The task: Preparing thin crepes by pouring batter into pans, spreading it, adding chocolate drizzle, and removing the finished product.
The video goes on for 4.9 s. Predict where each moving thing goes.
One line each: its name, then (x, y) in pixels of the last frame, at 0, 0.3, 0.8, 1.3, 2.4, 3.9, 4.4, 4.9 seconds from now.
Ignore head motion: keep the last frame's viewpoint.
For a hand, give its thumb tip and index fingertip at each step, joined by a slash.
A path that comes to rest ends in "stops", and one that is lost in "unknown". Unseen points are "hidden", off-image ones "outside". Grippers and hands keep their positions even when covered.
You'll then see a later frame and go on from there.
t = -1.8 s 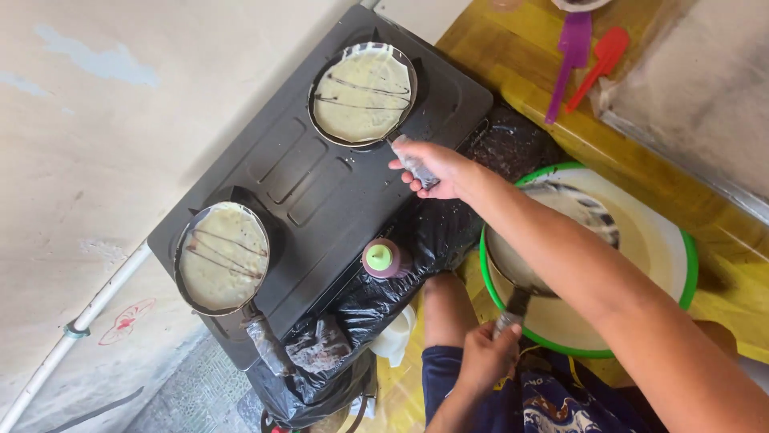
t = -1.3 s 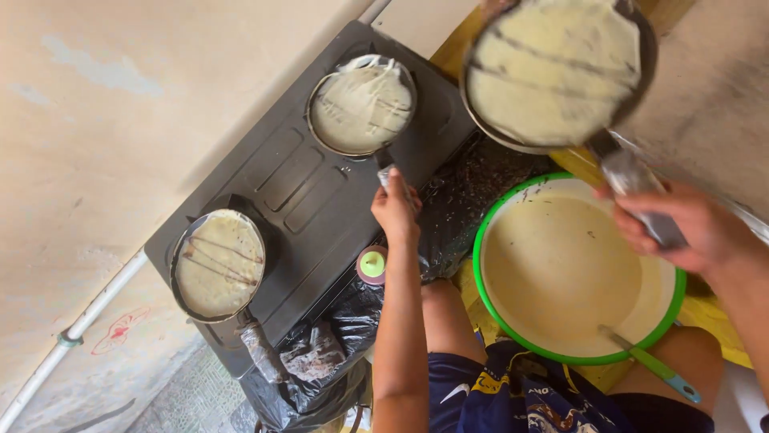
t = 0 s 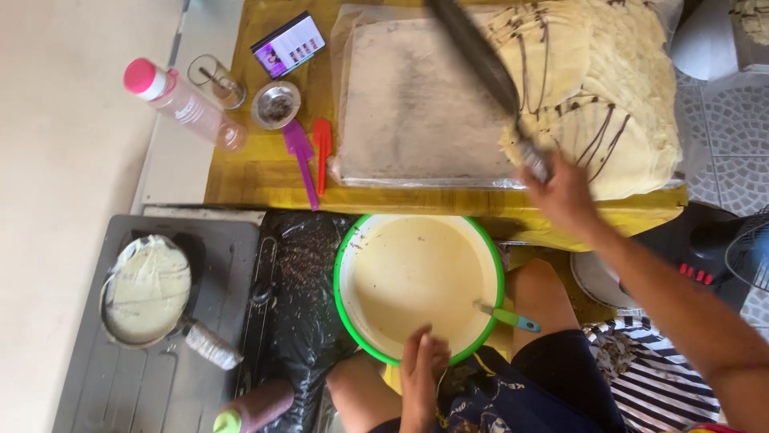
black crepe pan with wrapped handle: (473, 51) (271, 286) outside (370, 333) outside (376, 282) (373, 275) (368, 276)
chocolate squeeze bottle with green cap: (256, 408) (256, 408) (270, 387) (410, 347) (275, 381) (253, 392) stops
ladle with green handle: (502, 315) (502, 315) (502, 315) hidden hidden (471, 260) (420, 284) (399, 282)
left hand: (424, 342)/(428, 329) (417, 370)/(400, 344) outside (402, 432)/outside outside (372, 373)/(357, 389) (364, 354)/(374, 370) (390, 374)/(406, 375)
right hand: (531, 171)/(528, 159) (403, 333)/(384, 355) (277, 422)/(263, 373) (424, 370)/(408, 320) (286, 410)/(267, 366) (524, 252)/(518, 241) (490, 283)/(468, 264) (479, 285)/(454, 263)

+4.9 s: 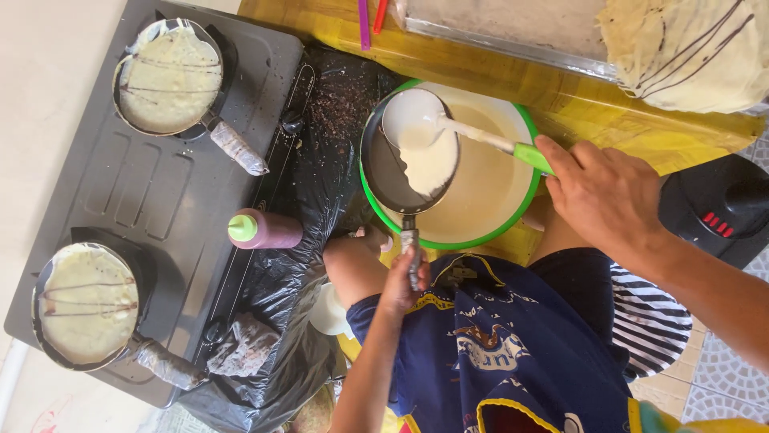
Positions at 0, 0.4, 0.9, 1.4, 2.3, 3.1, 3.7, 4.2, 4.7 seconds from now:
black crepe pan with wrapped handle: (410, 152) (451, 123) (495, 169) (479, 159) (451, 162) (377, 144) (84, 273) (86, 314) hidden
black crepe pan with wrapped handle: (87, 306) (87, 306) (87, 306) (87, 306) (87, 306) (84, 287) (83, 193) (425, 125) outside
ladle with green handle: (483, 137) (502, 167) (528, 159) (573, 140) (513, 215) (522, 240) stops
left hand: (408, 248)/(421, 256) (435, 219)/(445, 236) (453, 239)/(444, 255) (436, 242)/(425, 255) (407, 236)/(388, 242) (406, 240)/(421, 246) (169, 313)/(195, 312) (199, 380)/(242, 334) unknown
right hand: (560, 170)/(547, 136) (586, 201)/(573, 166) (586, 197)/(588, 165) (621, 189)/(628, 159) (534, 228)/(534, 226) (134, 347)/(149, 353) (230, 250)/(206, 259) (522, 208)/(483, 201) (727, 78)/outside

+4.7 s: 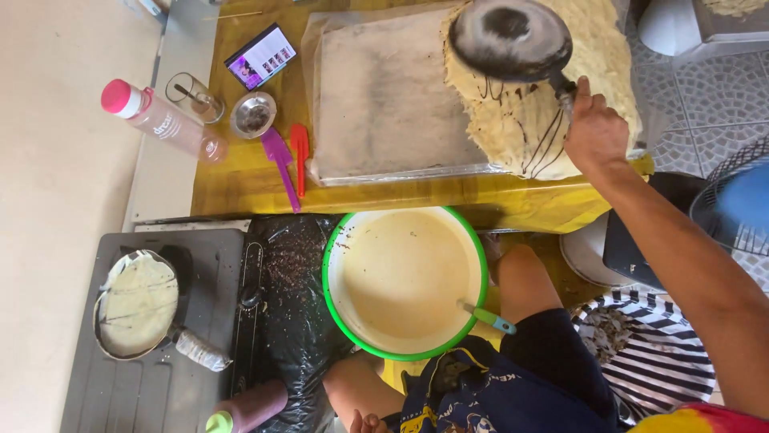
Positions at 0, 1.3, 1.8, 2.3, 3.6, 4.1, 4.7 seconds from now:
black crepe pan with wrapped handle: (509, 40) (276, 231) (284, 258) (291, 277) outside (251, 404) (353, 319)
chocolate squeeze bottle with green cap: (250, 407) (250, 407) (250, 407) (250, 407) (250, 407) (335, 349) (407, 270)
right hand: (576, 121)/(589, 78) (398, 274)/(383, 314) (502, 28)/(513, 14) (511, 21)/(525, 15) (311, 376)/(272, 333) (333, 379)/(318, 327) (430, 300)/(422, 258)

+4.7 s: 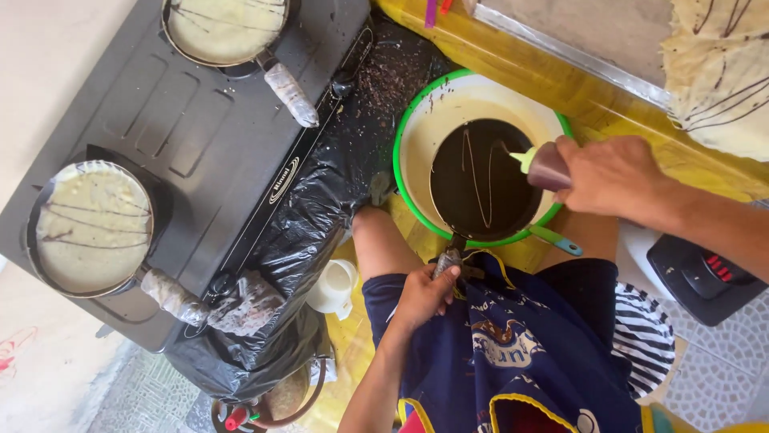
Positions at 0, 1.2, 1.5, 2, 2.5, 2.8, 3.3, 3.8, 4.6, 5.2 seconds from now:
black crepe pan with wrapped handle: (487, 179) (290, 178) (344, 169) (535, 156) (680, 268) (707, 256) (420, 186) (432, 178) (479, 152) (477, 140)
chocolate squeeze bottle with green cap: (555, 167) hidden hidden (327, 180) stops
ladle with green handle: (547, 236) (547, 236) (547, 236) (547, 236) (547, 236) (547, 236) (547, 236) (547, 236) (609, 188) (613, 159)
red spatula: (447, 6) outside outside (634, 135) (696, 323) (692, 315) (481, 62) outside stops
left hand: (454, 271)/(450, 287) (349, 315)/(349, 301) (372, 288)/(373, 278) (483, 248)/(476, 263) (602, 284)/(580, 294) (603, 277)/(585, 292) (419, 299)/(419, 302) (432, 277)/(430, 289) (439, 222)/(415, 229) (435, 207)/(435, 229)
right hand: (555, 209)/(569, 166) (470, 16)/outside (460, 1)/outside (667, 168)/(661, 146) (700, 348)/(699, 342) (675, 338)/(679, 335) (486, 100)/(486, 75) (511, 158)/(515, 147) (657, 218)/(655, 195) (650, 202)/(649, 174)

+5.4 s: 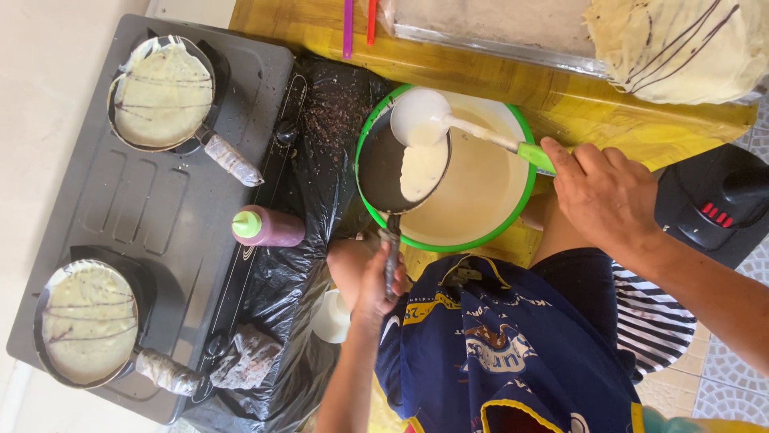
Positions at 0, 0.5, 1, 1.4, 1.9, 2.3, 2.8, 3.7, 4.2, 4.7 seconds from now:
black crepe pan with wrapped handle: (162, 94) (162, 94) (162, 94) (162, 94) (162, 94) (162, 94) (162, 94) (162, 94) (154, 102) (384, 18)
black crepe pan with wrapped handle: (402, 156) (439, 132) (482, 172) (476, 163) (428, 159) (435, 170) (418, 162) (423, 171) (372, 150) (178, 105)
ladle with green handle: (487, 135) (490, 169) (525, 157) (545, 137) (519, 193) (497, 149) (519, 151) (496, 222) (504, 225) (512, 229)
left hand: (383, 244)/(399, 259) (421, 222)/(436, 239) (440, 244)/(435, 270) (430, 246)/(431, 265) (395, 241)/(380, 251) (409, 248)/(406, 266) (403, 247)/(381, 260) (401, 255)/(390, 268) (384, 241)/(395, 254) (235, 152)/(258, 158)
right hand: (565, 165)/(550, 138) (576, 195)/(558, 169) (583, 199)/(578, 163) (610, 188)/(615, 155) (572, 222)/(562, 196) (546, 186)/(547, 160) (559, 190)/(560, 169) (511, 239)/(506, 216) (194, 154)/(206, 167) (485, 119)/(454, 122)

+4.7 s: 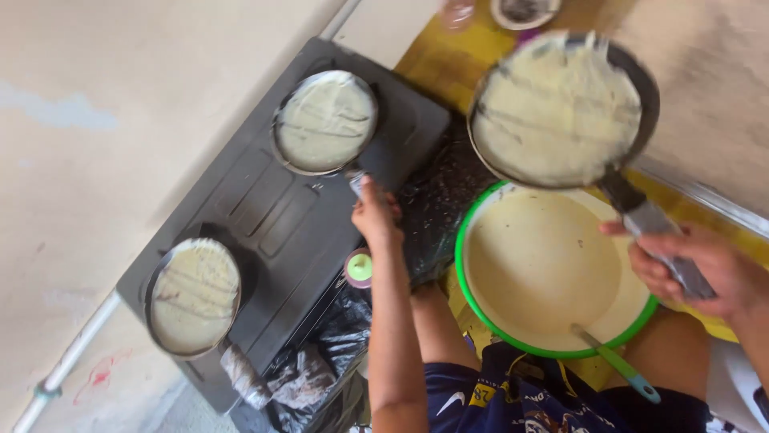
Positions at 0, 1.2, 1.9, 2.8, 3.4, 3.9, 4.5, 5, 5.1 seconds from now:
black crepe pan with wrapped handle: (562, 111) outside (222, 359) (564, 277) (387, 230) (322, 263) (515, 248) (533, 234) (535, 232)
chocolate squeeze bottle with green cap: (359, 267) (359, 267) (363, 263) (630, 320) (532, 253) (457, 256) (380, 258) stops
ladle with green handle: (614, 360) (614, 360) (614, 360) (614, 360) (614, 360) (614, 360) (629, 284) (643, 288) (632, 282)
left hand: (363, 181)/(379, 192) (564, 330)/(554, 306) outside/(329, 429) (529, 373)/(518, 382) (425, 372)/(421, 367) (405, 409)/(392, 401) (478, 326)/(461, 332) (487, 290)/(478, 309) (488, 287)/(481, 307)
right hand: (648, 246)/(603, 232) (764, 252)/outside (355, 293)/(374, 236) (639, 341)/(649, 297) (515, 279)/(533, 221) (426, 283)/(427, 260) (673, 299)/(678, 307) (721, 334)/(706, 298) (703, 326)/(692, 291)

